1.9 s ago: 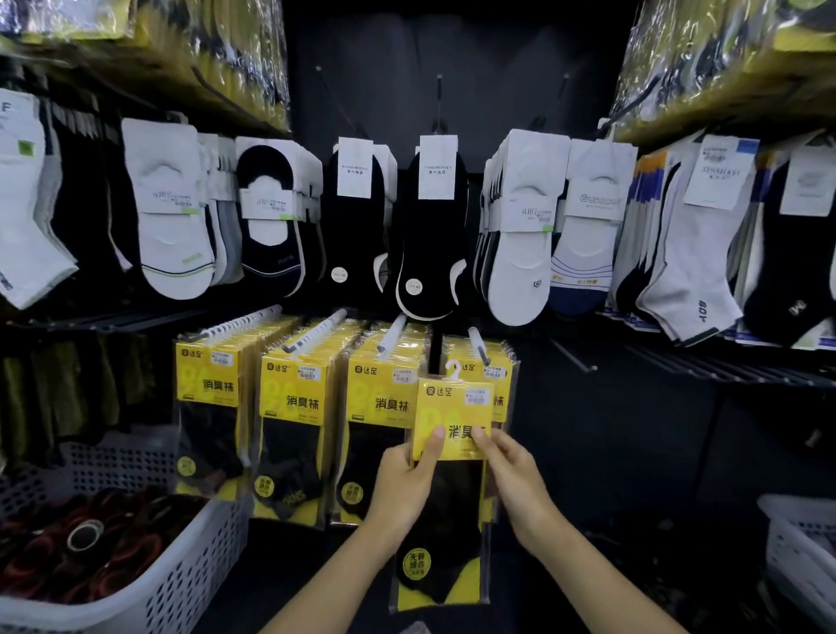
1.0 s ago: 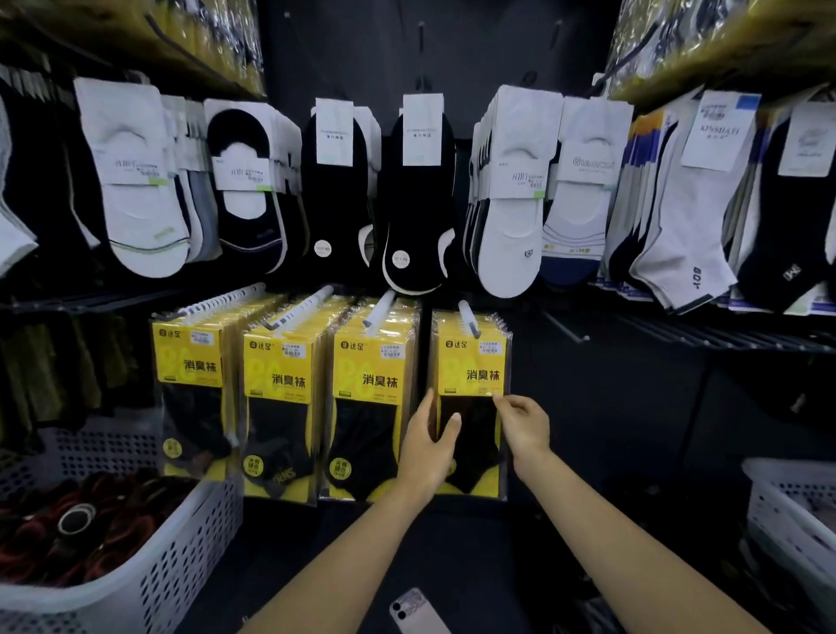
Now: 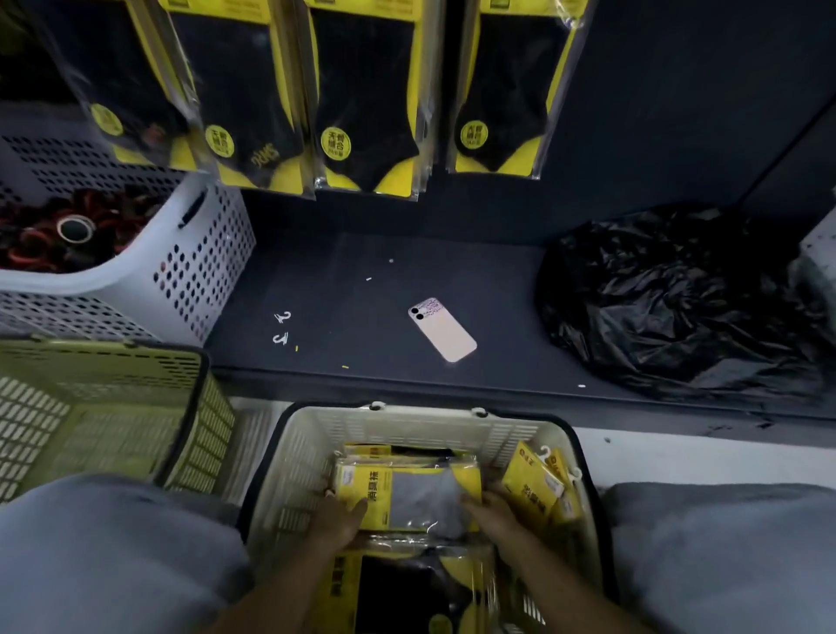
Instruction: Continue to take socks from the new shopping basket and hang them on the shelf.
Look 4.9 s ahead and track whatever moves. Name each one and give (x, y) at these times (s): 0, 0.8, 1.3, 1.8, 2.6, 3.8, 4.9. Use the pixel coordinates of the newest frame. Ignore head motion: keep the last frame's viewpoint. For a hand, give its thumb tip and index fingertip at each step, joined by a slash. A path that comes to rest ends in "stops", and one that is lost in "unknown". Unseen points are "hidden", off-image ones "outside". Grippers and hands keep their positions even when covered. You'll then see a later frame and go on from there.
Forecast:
yellow pack of plain grey socks: (408, 497) (453, 362) (455, 240) (520, 171) (525, 47) hidden hidden
yellow pack of black socks with red logo: hidden hidden (373, 190) (422, 198) (400, 146) (508, 121) (520, 62)
left hand: (366, 497)/(336, 496) (364, 365)/(326, 371) (419, 190)/(416, 165) (452, 8)/(473, 21) outside (498, 55)/(459, 26) (343, 546)/(325, 515)
right hand: (458, 501)/(464, 500) (510, 354)/(503, 348) (550, 240)/(566, 210) (595, 59)/(583, 60) (595, 1)/(614, 18) outside/(589, 7) (446, 577)/(465, 544)

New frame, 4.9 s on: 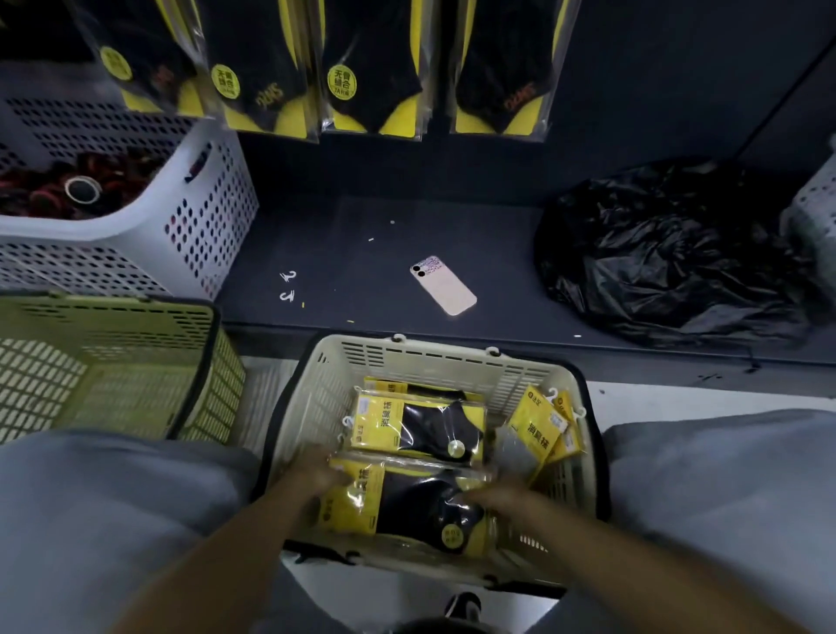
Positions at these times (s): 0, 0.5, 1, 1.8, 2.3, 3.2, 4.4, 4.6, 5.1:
yellow pack of black socks with red logo: (405, 503) (425, 368) (422, 229) (528, 65) outside outside hidden hidden hidden
yellow pack of black socks with red logo: hidden hidden hidden hidden outside outside (503, 70) (554, 50) (521, 25)
left hand: (354, 479)/(336, 455) (367, 341)/(342, 329) (410, 222)/(408, 222) outside outside outside outside outside outside
right hand: (449, 503)/(466, 478) (477, 347)/(474, 355) (501, 240)/(477, 247) outside outside outside outside outside outside

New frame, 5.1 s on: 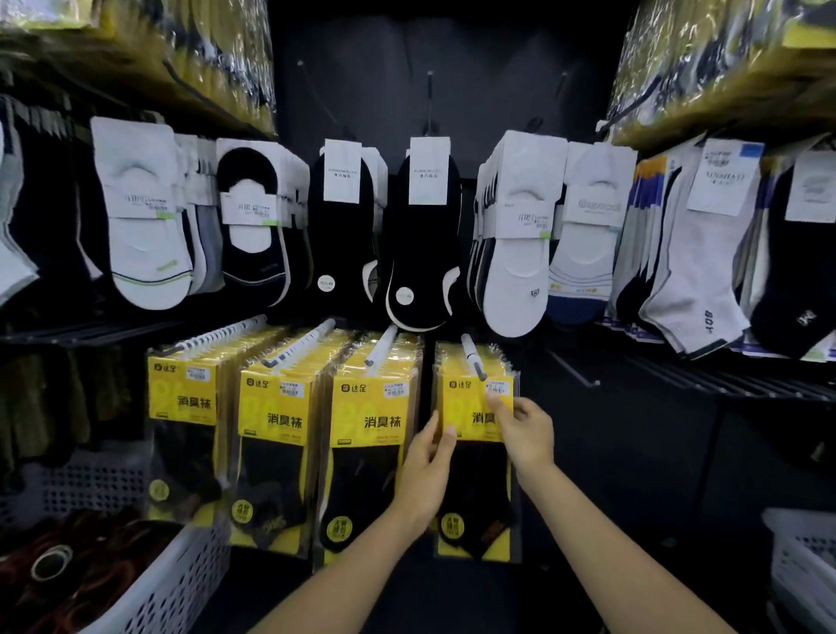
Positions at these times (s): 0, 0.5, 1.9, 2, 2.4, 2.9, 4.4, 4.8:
yellow pack of black socks with red logo: (475, 464) (471, 431) stops
yellow pack of black socks with red logo: hidden hidden outside outside outside outside (430, 612) (435, 612)
left hand: (455, 424)/(440, 405) (434, 610)/(428, 577) outside outside outside (388, 616)/(382, 577) (416, 502)/(412, 474) (410, 491)/(409, 475)
right hand: (487, 392)/(489, 400) (498, 575)/(503, 569) outside outside outside outside/(483, 594) (469, 467)/(468, 479) (468, 461)/(466, 464)

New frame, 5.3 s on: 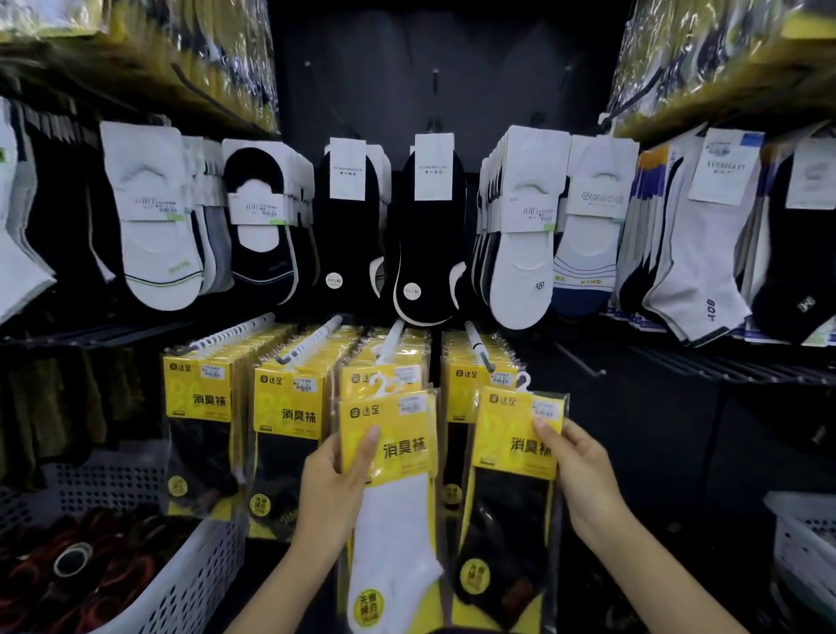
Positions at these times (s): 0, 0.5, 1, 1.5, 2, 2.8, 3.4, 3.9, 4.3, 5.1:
yellow pack of black socks with red logo: (509, 510) (479, 435) (489, 387) (489, 387) (489, 387) hidden hidden hidden hidden hidden
yellow pack of white socks: (391, 516) (383, 484) (415, 503) (447, 509) (512, 476) (495, 399) (495, 399) hidden hidden hidden
yellow pack of black socks with small emblem: (381, 379) (378, 365) (409, 376) (393, 423) (370, 486) (434, 498) (516, 477) (484, 447) (486, 384) hidden
yellow pack of grey SNRG socks: hidden hidden hidden hidden (359, 357) (414, 376) (380, 459) (389, 466) (466, 513) (483, 449)
left hand: (378, 429)/(385, 431) (369, 413)/(375, 416) (406, 424)/(410, 415) (406, 418)/(416, 411) (352, 390)/(352, 408) (414, 409)/(418, 415) (358, 389)/(364, 429) (371, 393)/(381, 428) (461, 445)/(477, 450) (467, 460)/(442, 437)
right hand: (534, 420)/(523, 414) (493, 380)/(498, 384) (462, 419)/(460, 417) (476, 432)/(462, 427) (527, 402)/(520, 397) (460, 430)/(458, 434) (530, 396)/(530, 399) (503, 399)/(524, 400) (497, 432)/(486, 430) (510, 459)/(533, 453)

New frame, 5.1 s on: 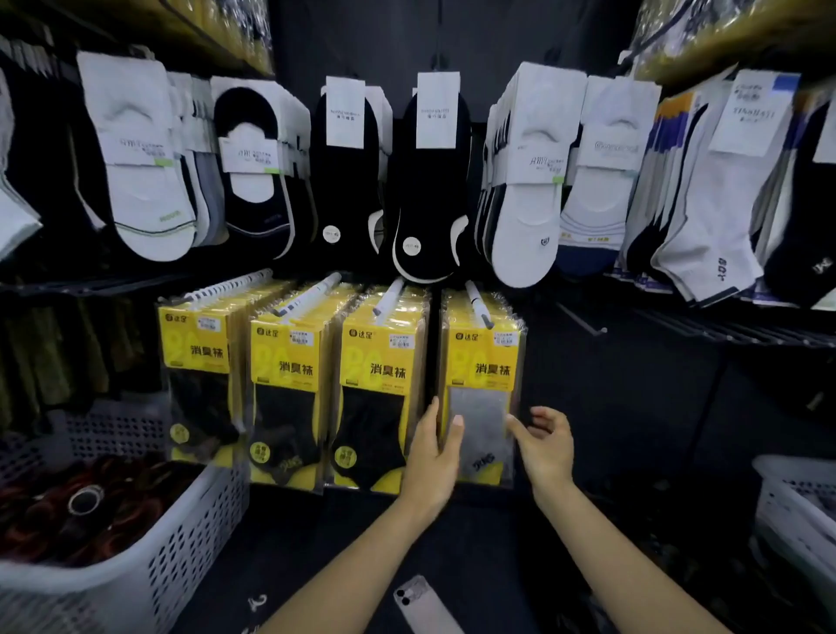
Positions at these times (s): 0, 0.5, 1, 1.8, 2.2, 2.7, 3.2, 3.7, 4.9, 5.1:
yellow pack of grey SNRG socks: (479, 405) (480, 372) (480, 372) (480, 372) (480, 372) (480, 372) hidden hidden hidden hidden
yellow pack of black socks with red logo: hidden outside outside (431, 608) (426, 557) (476, 504) (487, 422) (493, 381) hidden hidden
yellow pack of plain grey socks: hidden hidden hidden hidden hidden (400, 499) (367, 430) (423, 450) (498, 415) (498, 415)
yellow pack of grey SNRG socks: hidden hidden hidden hidden hidden hidden hidden hidden (395, 438) (435, 450)
right hand: (505, 414)/(528, 409) outside outside (496, 619)/(476, 605) (487, 513)/(494, 486) (508, 433)/(505, 423) (501, 366)/(501, 362) (500, 373)/(502, 378) (517, 374)/(536, 382) (512, 363)/(502, 368)

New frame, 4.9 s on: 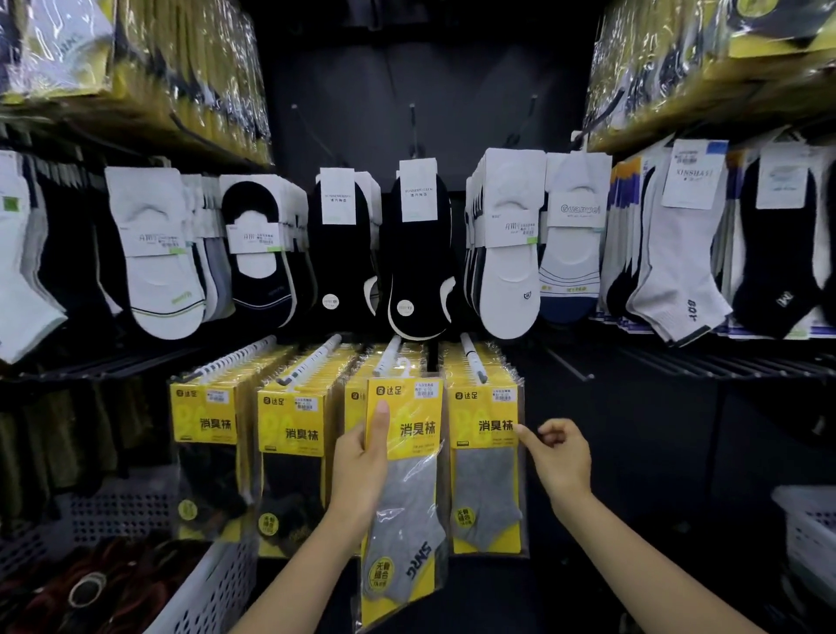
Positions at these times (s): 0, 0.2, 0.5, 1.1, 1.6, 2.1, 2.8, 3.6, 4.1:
yellow pack of grey SNRG socks: (402, 499) (444, 509) (502, 495) (484, 466) (487, 432) (487, 432) (487, 432) (487, 432) hidden
yellow pack of black socks: outside outside outside outside outside outside outside (539, 565) (642, 520)
bunch of yellow packs of black socks: hidden hidden hidden hidden hidden hidden hidden (460, 483) (512, 502)
left hand: (384, 403)/(366, 451) (431, 416)/(447, 456) (486, 422)/(478, 405) (461, 461)/(434, 435) outside outside outside (510, 513)/(492, 493) (503, 415)/(475, 461)
right hand: (516, 424)/(535, 432) (508, 416)/(499, 421) (527, 409)/(523, 404) (512, 447)/(527, 449) outside outside outside (563, 481)/(554, 458) (644, 433)/(635, 423)

